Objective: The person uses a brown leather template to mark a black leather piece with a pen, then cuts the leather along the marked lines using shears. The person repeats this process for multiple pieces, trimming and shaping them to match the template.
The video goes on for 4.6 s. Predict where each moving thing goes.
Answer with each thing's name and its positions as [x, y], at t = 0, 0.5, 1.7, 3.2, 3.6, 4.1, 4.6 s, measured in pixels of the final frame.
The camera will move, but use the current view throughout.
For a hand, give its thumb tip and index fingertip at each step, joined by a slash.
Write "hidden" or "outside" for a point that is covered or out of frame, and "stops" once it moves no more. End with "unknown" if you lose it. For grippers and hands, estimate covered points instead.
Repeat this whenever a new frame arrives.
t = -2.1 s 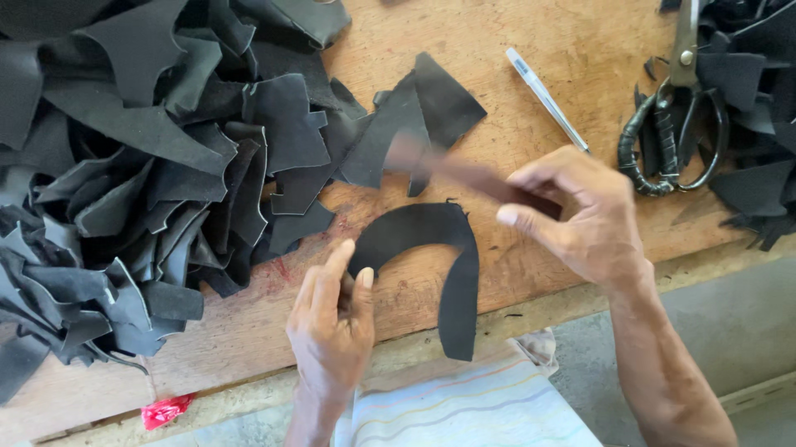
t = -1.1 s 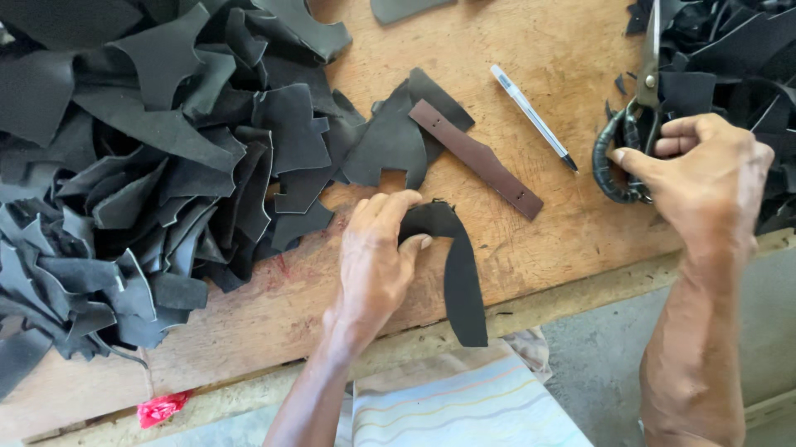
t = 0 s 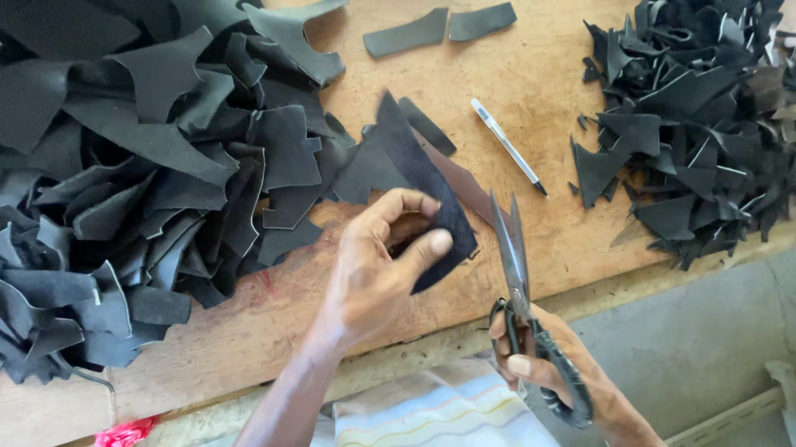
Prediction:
curved black leather piece: [450, 221] [443, 209] [446, 203] [407, 245] [395, 310] [415, 272] [414, 262]
black-handled metal shears: [520, 310] [491, 311] [489, 311] [577, 218] [599, 173] stops
left hand: [446, 242]/[437, 220] [439, 219]/[423, 193] [442, 215]/[419, 182] [419, 310]/[389, 216] [407, 294]/[390, 288] [425, 263]/[421, 244] [366, 290]/[334, 245]
right hand: [509, 362]/[497, 335] [477, 363]/[484, 344] [479, 355]/[487, 349] [542, 258]/[577, 251] [516, 211]/[535, 203] [513, 257]/[515, 258] [494, 252]/[512, 212]

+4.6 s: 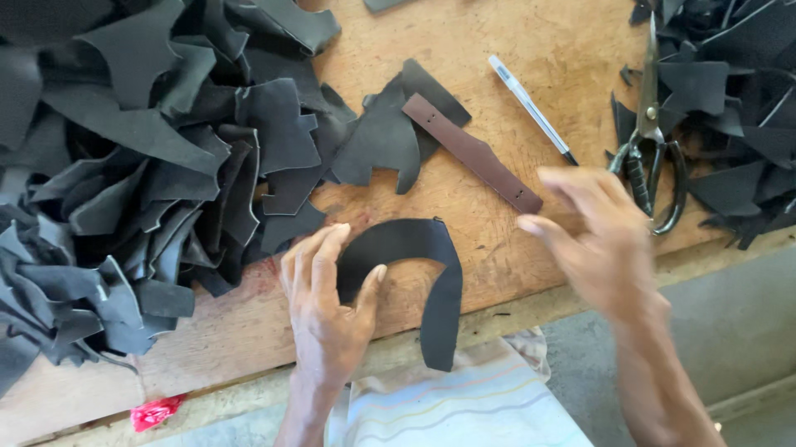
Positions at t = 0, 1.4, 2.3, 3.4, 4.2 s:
brown leather template: [474, 153] [432, 238] stops
left hand: [380, 270]/[343, 225] [421, 306]/[392, 260] [371, 311]/[336, 274] [367, 309]/[339, 266] [371, 310]/[346, 271]
right hand: [519, 227]/[541, 182] [481, 253]/[467, 220] [477, 251]/[460, 220] stops

